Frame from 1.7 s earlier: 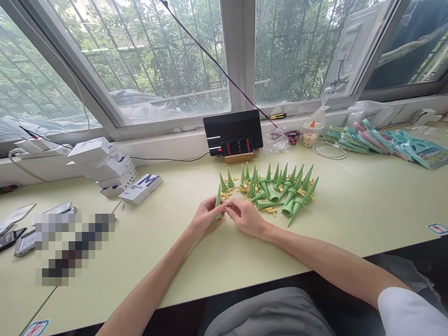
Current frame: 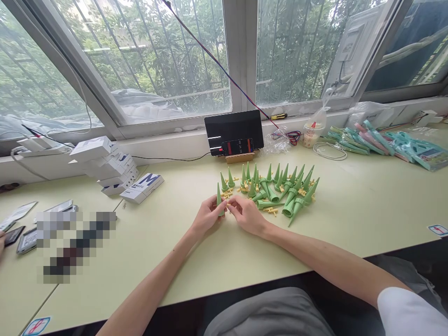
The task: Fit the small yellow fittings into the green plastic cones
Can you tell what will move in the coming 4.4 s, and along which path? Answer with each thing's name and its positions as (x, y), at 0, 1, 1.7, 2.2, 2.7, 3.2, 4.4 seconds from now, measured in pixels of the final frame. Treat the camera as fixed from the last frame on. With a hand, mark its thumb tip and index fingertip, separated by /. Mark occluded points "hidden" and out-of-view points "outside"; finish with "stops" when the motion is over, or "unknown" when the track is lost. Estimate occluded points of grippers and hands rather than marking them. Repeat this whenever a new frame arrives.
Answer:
green plastic cone: (219, 198) (219, 196) (219, 196) (219, 196) (220, 195) (220, 195) (228, 205)
left hand: (228, 201)/(226, 206) (231, 204)/(228, 206) (230, 204)/(228, 206) (229, 202)/(228, 206) (229, 203)/(229, 205) (229, 203)/(229, 205) (232, 211)/(230, 215)

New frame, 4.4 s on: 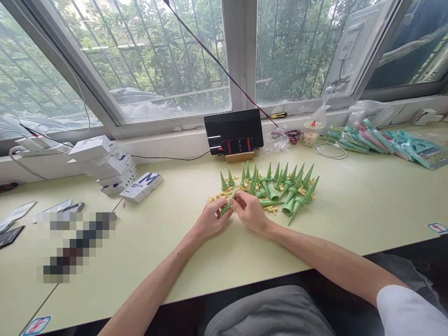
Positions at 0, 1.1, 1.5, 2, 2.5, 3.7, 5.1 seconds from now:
left hand: (232, 210)/(230, 214) (231, 208)/(234, 206) (228, 205)/(231, 201) (229, 205)/(230, 202) (229, 205)/(230, 203) (229, 209)/(230, 211) (223, 205)/(220, 212)
right hand: (231, 200)/(235, 206) (232, 198)/(236, 203) (233, 197)/(234, 200) (233, 197)/(233, 195) (231, 200)/(231, 200) (228, 204)/(227, 204) (236, 195)/(234, 195)

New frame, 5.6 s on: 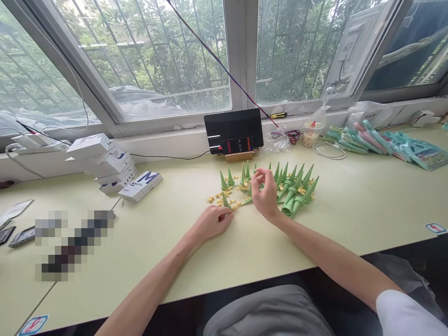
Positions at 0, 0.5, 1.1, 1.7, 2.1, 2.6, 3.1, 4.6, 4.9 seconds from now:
green plastic cone: (225, 201) (223, 196) (222, 195) (224, 199) (212, 191) (208, 186) stops
green plastic cone: (250, 189) (250, 189) (251, 187) (246, 190) (243, 194) (238, 192) stops
left hand: (231, 215)/(232, 220) (227, 209)/(229, 213) (220, 200)/(220, 205) (225, 203)/(223, 204) (219, 196)/(214, 200) (211, 190)/(209, 192) (212, 191)/(212, 192) (218, 198)/(218, 203) (218, 198)/(218, 204)
right hand: (255, 176)/(255, 172) (258, 172)/(258, 167) (251, 175)/(251, 176) (247, 180)/(244, 183) (242, 186)/(241, 187) (240, 188)/(238, 190) (238, 191)/(237, 193) (264, 183)/(264, 182) (262, 183)/(265, 183)

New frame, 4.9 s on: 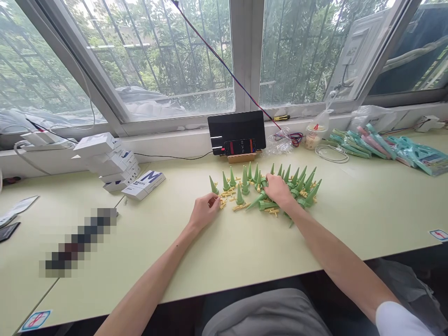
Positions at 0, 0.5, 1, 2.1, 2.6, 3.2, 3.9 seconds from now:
green plastic cone: (265, 184) (265, 177) (229, 193) (217, 192) (212, 186) (215, 191) (205, 185)
left hand: (220, 199)/(220, 205) (220, 199)/(220, 205) (219, 198)/(218, 188) (222, 194)/(219, 205) (218, 191)/(214, 202) (218, 194)/(214, 205) (210, 189)/(209, 200)
right hand: (263, 185)/(267, 185) (265, 181)/(265, 173) (233, 205)/(236, 201) (238, 205)/(234, 203) (241, 207)/(235, 200) (239, 204)/(235, 201) (210, 243)/(205, 228)

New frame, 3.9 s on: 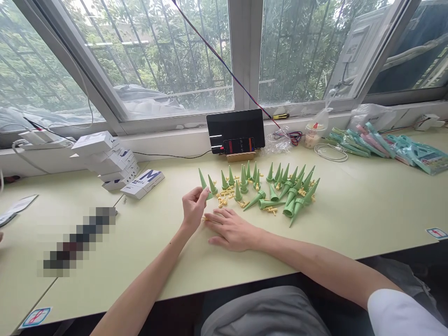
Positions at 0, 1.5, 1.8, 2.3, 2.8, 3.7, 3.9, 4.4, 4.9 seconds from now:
green plastic cone: (204, 184) (213, 188) (213, 189) (219, 196) (222, 199) stops
small yellow fitting: (242, 204) (241, 205) (241, 205) (227, 205) (228, 204) stops
left hand: (208, 188)/(208, 199) (216, 192)/(208, 205) (217, 192)/(211, 205) (220, 192)/(218, 207) (226, 197)/(223, 208) (226, 197)/(219, 208) (226, 197)/(220, 207) (228, 199)/(218, 208) (229, 200)/(218, 209)
right hand: (208, 242)/(204, 226) (243, 206)/(245, 204) (243, 205)/(245, 206) (228, 205)/(230, 211) (230, 206)/(224, 207) (230, 206)/(228, 210) (230, 206)/(229, 210) stops

